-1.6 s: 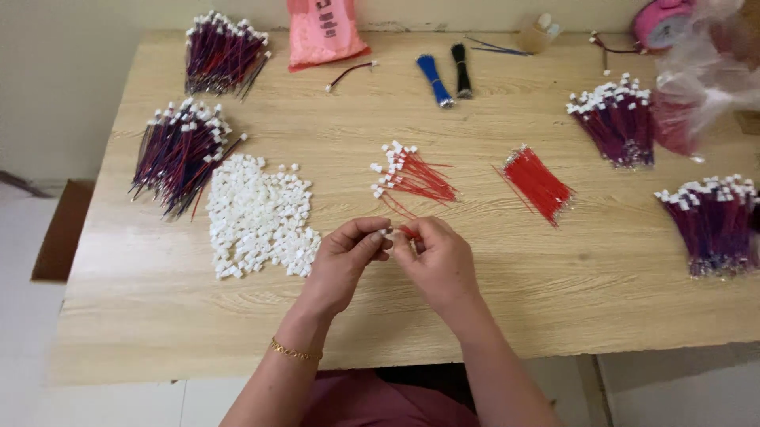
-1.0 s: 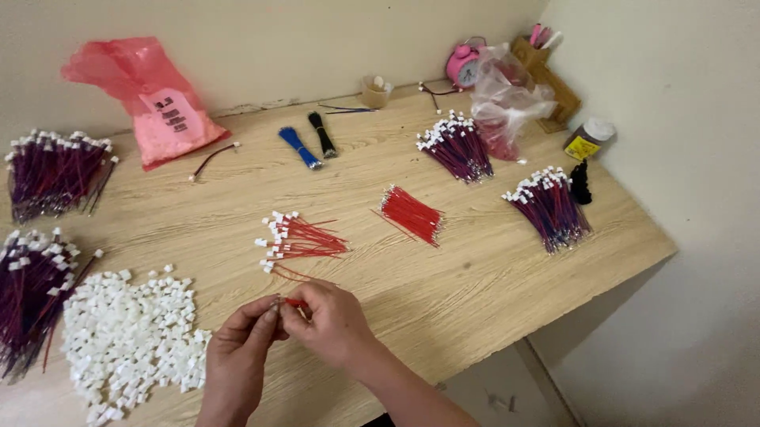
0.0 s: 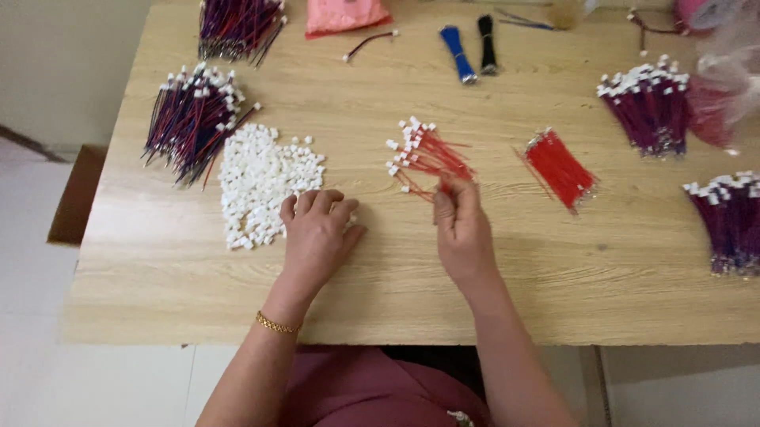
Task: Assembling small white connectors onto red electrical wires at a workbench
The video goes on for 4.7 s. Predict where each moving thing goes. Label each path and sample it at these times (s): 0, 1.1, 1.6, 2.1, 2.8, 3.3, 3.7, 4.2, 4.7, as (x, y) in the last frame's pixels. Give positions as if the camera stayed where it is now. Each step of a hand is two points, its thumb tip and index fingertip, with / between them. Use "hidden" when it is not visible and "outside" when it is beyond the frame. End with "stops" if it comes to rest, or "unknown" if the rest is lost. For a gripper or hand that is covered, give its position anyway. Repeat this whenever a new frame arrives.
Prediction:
small bunch of red wires: (449, 185) (430, 214) (428, 213) (425, 216) (421, 217) (417, 194) (428, 198) (411, 219) (417, 220)
small white connector: hidden hidden (401, 216) (395, 211) (402, 217) (395, 223) (390, 228) (390, 228) hidden
left hand: (357, 235)/(353, 210) (399, 214)/(402, 209) (401, 215)/(404, 206) (388, 211)/(394, 202) (396, 214)/(401, 204) (354, 200)/(358, 180) (346, 222)/(343, 210) (375, 213)/(378, 201) (393, 217)/(397, 212)
right hand: (440, 195)/(441, 181) (410, 219)/(408, 214) (409, 219)/(410, 217) (406, 220)/(410, 225) (408, 221)/(413, 227) (408, 200)/(410, 205) (422, 196)/(417, 197) (401, 217)/(402, 221) (400, 222)/(401, 219)

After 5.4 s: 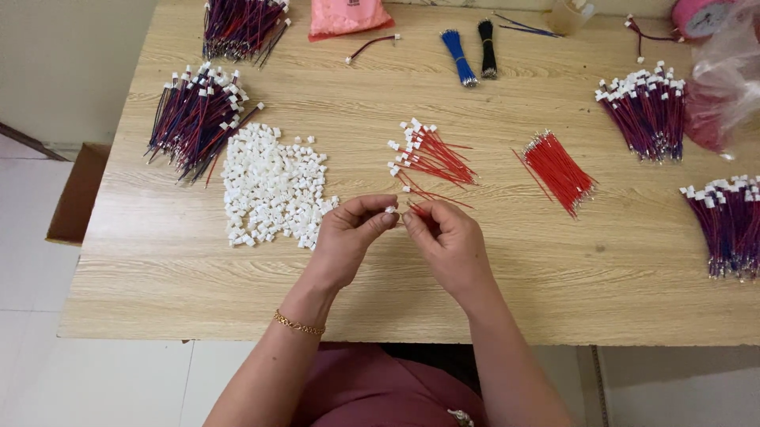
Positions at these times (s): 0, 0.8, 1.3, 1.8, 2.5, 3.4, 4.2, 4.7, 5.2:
small bunch of red wires: (422, 213) (416, 220) (410, 214) (424, 195) (416, 216) (422, 212) (416, 222) (418, 195) (416, 205)
small white connector: hidden hidden hidden hidden (400, 214) (391, 206) (399, 217) (398, 194) (398, 193)
left hand: (391, 215)/(391, 197) (399, 223)/(402, 209) (379, 221)/(384, 205) (341, 197)/(339, 193) (401, 213)/(401, 202) (386, 207)/(392, 194) (395, 212)/(401, 204) (341, 200)/(344, 180) (347, 223)/(344, 217)
right hand: (407, 215)/(408, 217) (408, 223)/(412, 224) (401, 219)/(400, 217) (421, 202)/(422, 192) (406, 218)/(405, 215) (409, 217)/(412, 218) (409, 221)/(413, 225) (411, 202)/(410, 201) (415, 207)/(418, 207)

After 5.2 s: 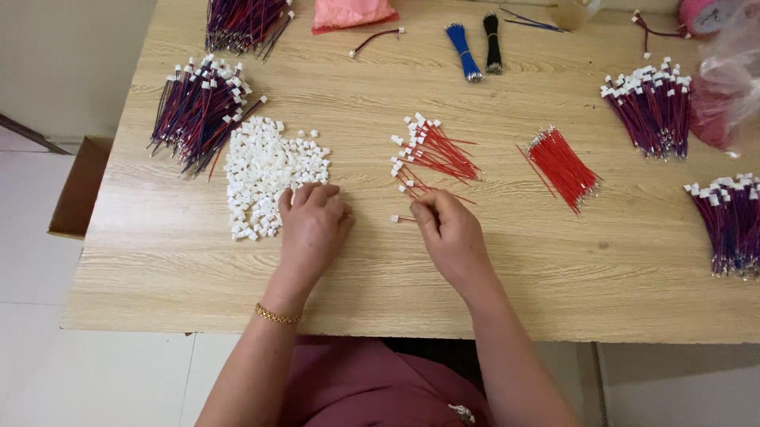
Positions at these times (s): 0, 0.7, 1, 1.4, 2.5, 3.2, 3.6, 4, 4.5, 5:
small bunch of red wires: (419, 200) (414, 212) (420, 208) (421, 213) (414, 216) hidden hidden hidden hidden hidden
small white connector: hidden (398, 212) (404, 210) (396, 205) (396, 211) (391, 190) stops
left hand: (350, 218)/(346, 212) (400, 209)/(401, 201) (401, 209)/(405, 201) (389, 209)/(397, 195) (399, 216)/(398, 199) (333, 198)/(338, 186) (341, 202)/(337, 192) (335, 197)/(335, 195) (335, 212)/(328, 195) (340, 195)/(339, 193)
right hand: (418, 202)/(421, 203) (407, 215)/(406, 212) (414, 211)/(412, 208) (416, 215)/(416, 212) (411, 217)/(410, 220) (412, 197)/(408, 189) (415, 200)/(407, 192) (413, 208)/(412, 203) stops

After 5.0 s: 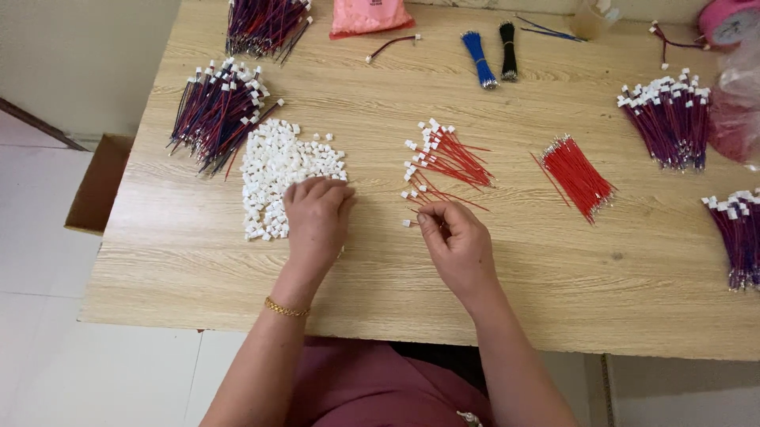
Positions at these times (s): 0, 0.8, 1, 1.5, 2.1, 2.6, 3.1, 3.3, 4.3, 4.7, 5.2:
pile of red wires with white connectors: (448, 154) (448, 154) (448, 154) (448, 154) (448, 154) (448, 154) (450, 146) (458, 125) (458, 133) stops
left hand: (353, 198)/(352, 195) (393, 208)/(403, 199) (395, 209)/(405, 204) (400, 210)/(408, 206) (400, 213)/(409, 205) (403, 215)/(404, 199) (403, 246)/(413, 226) (401, 246)/(412, 229) (405, 249)/(417, 237) stops
right hand: (424, 215)/(423, 212) (418, 222)/(419, 219) (422, 222)/(421, 220) (422, 224)/(423, 224) (423, 224)/(424, 226) (421, 217)/(421, 214) (423, 172)/(430, 166) (439, 145)/(448, 143) (525, 192)/(549, 190) (517, 195)/(541, 193) (527, 201)/(529, 209)

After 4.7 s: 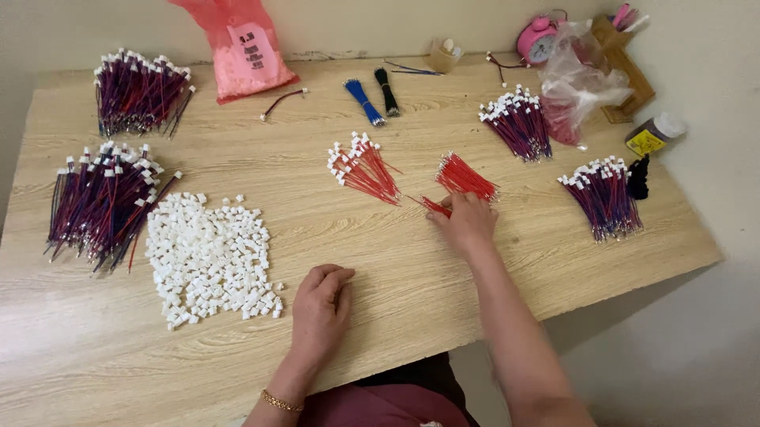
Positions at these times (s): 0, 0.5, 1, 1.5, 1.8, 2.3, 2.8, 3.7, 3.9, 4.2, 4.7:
small bunch of red wires: (437, 208) (437, 206) (485, 169) (420, 223) (375, 261) (360, 255) (357, 264) (368, 269) (367, 270) (359, 273) (356, 261)
left hand: (345, 286)/(352, 273) (343, 288)/(351, 273) (344, 287)/(351, 274) (374, 262)/(355, 226) (318, 278)/(314, 259) (285, 280)/(284, 279) (339, 269)/(338, 259) (327, 261)/(331, 256) (327, 262)/(332, 257) (332, 264)/(334, 258) (324, 260)/(325, 256)
right hand: (426, 211)/(445, 204) (436, 215)/(440, 221) (485, 175)/(478, 170) (381, 275)/(372, 271) (376, 265)/(367, 266) (357, 262)/(353, 263) (349, 264)/(349, 263) (354, 273)/(356, 271) (352, 274)/(358, 272) (350, 275)/(354, 276) (353, 263)/(353, 262)

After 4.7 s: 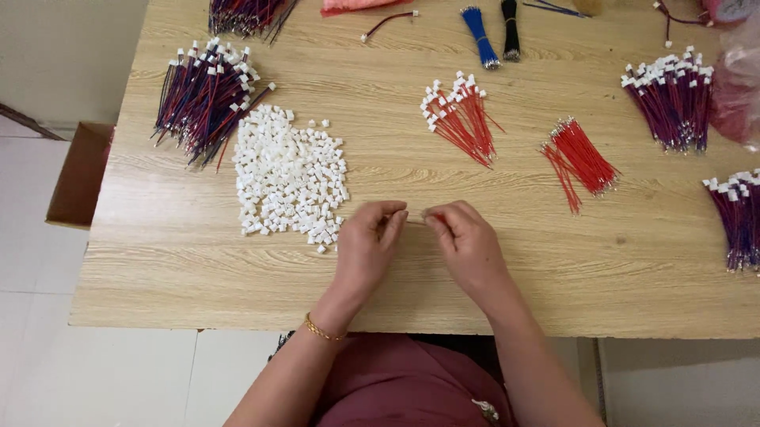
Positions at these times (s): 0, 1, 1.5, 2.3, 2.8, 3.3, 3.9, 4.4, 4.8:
small bunch of red wires: (432, 217) (432, 215) (432, 221) (445, 218) (447, 219) (444, 221) (439, 224) (435, 222) (435, 202)
small white connector: hidden (402, 208) (420, 218) (413, 214) (408, 211) (410, 219) (414, 218) (417, 218) (410, 209)
left hand: (398, 208)/(400, 203) (402, 216)/(408, 200) (415, 217)/(419, 206) (414, 217)/(420, 213) (405, 215)/(412, 201) (402, 215)/(412, 208) (405, 211)/(415, 207) (410, 212)/(417, 205) (411, 202)/(414, 196)

